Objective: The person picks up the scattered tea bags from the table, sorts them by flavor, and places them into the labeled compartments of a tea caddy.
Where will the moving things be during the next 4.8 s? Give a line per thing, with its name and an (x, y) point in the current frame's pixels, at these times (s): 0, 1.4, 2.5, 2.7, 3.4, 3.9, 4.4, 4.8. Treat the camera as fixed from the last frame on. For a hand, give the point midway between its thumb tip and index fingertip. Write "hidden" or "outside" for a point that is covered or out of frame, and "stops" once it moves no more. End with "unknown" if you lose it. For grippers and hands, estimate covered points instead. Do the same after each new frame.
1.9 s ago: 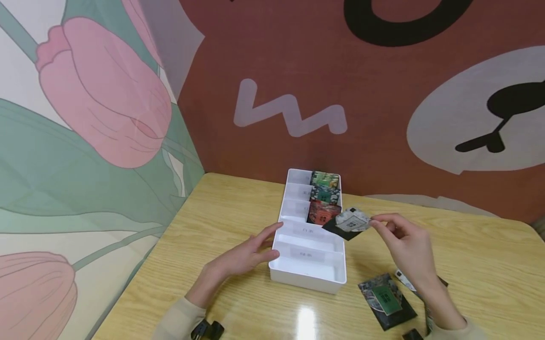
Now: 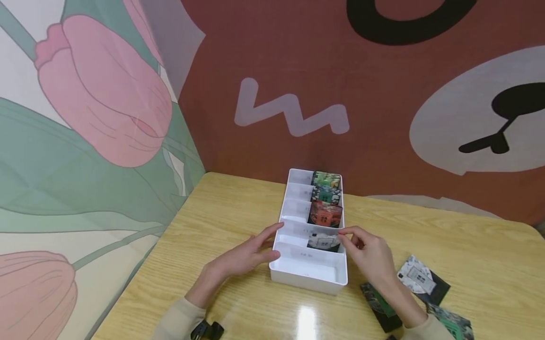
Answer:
right hand: (342, 236) (395, 240) (435, 270) (436, 276) (435, 284) (436, 289) (437, 288) (438, 273)

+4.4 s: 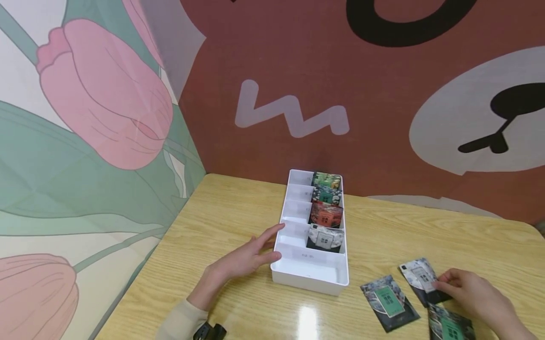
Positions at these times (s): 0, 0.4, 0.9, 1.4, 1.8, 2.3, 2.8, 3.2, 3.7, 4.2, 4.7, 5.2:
white and black tea bag: (424, 280) (422, 272) (415, 248) (397, 234) (384, 224) (360, 220) (331, 225) (320, 234) (320, 237) stops
right hand: (438, 288) (439, 273) (434, 250) (418, 238) (405, 232) (381, 230) (352, 232) (337, 239) (340, 240) (338, 236) (340, 236) (362, 246)

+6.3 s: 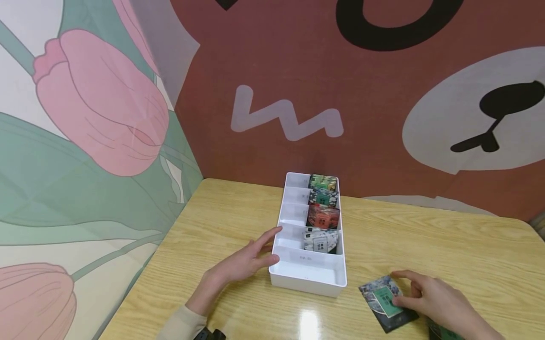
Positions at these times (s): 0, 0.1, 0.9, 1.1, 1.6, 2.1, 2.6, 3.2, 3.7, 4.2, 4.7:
green and black tea bag: (387, 302) (388, 302) (388, 302) (387, 296) (391, 267) (380, 250) (360, 239) (334, 240) (325, 246) (324, 252) (320, 267)
right hand: (394, 288) (395, 290) (399, 299) (400, 295) (404, 267) (396, 257) (379, 250) (354, 249) (345, 255) (343, 260) (339, 256)

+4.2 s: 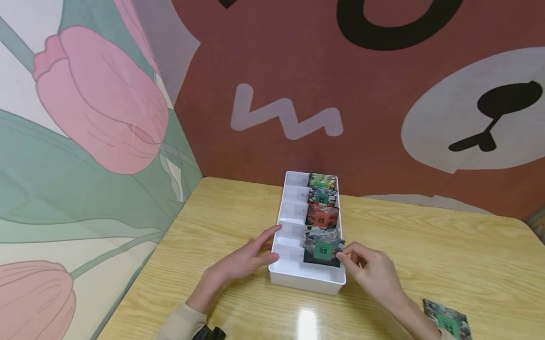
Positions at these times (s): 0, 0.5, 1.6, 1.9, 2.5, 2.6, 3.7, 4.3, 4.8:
green and black tea bag: (324, 250) (318, 267) stops
green and black tea bag: (448, 323) (448, 323) (448, 323) (448, 323) (448, 323) (448, 323) (445, 321) (439, 318) (433, 314)
right hand: (342, 258) (339, 254) (373, 260) (391, 265) (421, 277) (424, 279) (449, 313) unknown

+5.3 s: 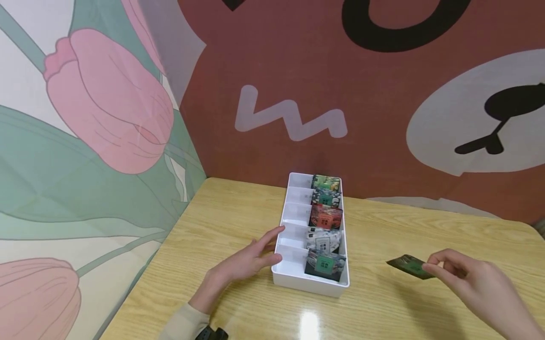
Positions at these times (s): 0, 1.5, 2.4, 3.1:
green and black tea bag: (324, 264) (324, 264) (316, 277) (323, 265)
green and black tea bag: (412, 266) (331, 249) (318, 273) (321, 252)
right hand: (428, 268) (347, 246) (328, 279) (333, 252)

